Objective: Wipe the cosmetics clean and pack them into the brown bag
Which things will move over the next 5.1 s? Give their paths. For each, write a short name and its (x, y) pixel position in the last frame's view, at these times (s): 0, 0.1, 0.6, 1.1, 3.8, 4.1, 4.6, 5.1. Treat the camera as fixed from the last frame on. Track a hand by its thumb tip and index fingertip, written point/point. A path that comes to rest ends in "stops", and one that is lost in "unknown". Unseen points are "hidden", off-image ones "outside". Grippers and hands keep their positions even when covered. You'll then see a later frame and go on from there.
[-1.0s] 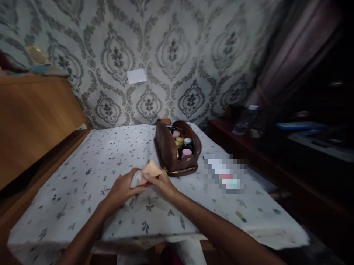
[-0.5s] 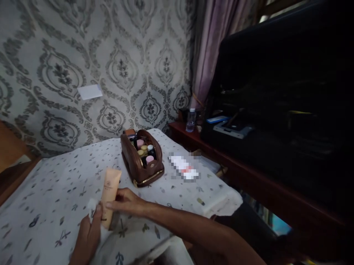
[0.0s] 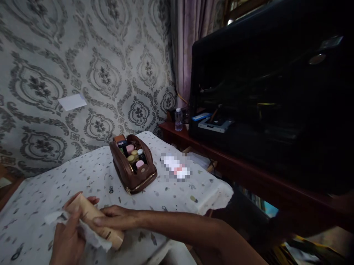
peach cosmetic tube: (95, 219) (98, 220) (99, 225) (96, 213) (130, 153) stops
white wipe: (83, 228) (82, 226) (65, 222) (86, 214) (86, 213) (88, 213) (90, 212) (92, 212)
right hand: (93, 220)/(93, 227) (91, 221)/(90, 229) (98, 216)/(94, 230) (94, 219)/(94, 219) (127, 154)/(131, 150) (131, 159)/(132, 150) (132, 156)/(133, 156) (130, 161)/(129, 151)

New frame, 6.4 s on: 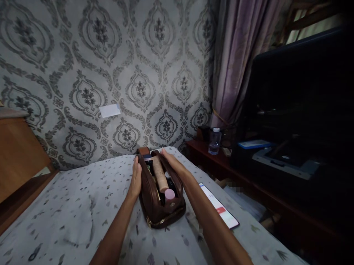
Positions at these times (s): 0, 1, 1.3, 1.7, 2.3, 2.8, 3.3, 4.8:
left hand: (139, 163)/(138, 156) (170, 190)/(151, 169) unknown
right hand: (160, 149)/(153, 155) (152, 154)/(154, 151) (150, 160)/(153, 153) (153, 162)/(153, 153) (154, 160)/(153, 153) (154, 160)/(154, 154) (152, 171)/(152, 159) (151, 177)/(147, 166)

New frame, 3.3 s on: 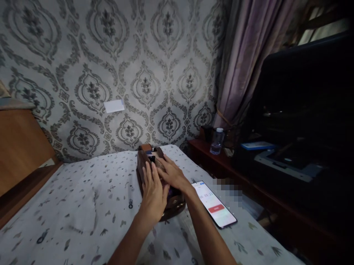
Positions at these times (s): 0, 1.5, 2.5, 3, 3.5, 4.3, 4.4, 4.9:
left hand: (165, 183)/(154, 164) (149, 136)/(149, 137) (151, 157)/(160, 152) (152, 156)/(158, 151) (169, 191)/(167, 169) unknown
right hand: (154, 167)/(154, 156) (154, 173)/(150, 162) (152, 173)/(150, 164) (175, 173)/(168, 162) (176, 174)/(167, 168) (156, 182)/(159, 167) stops

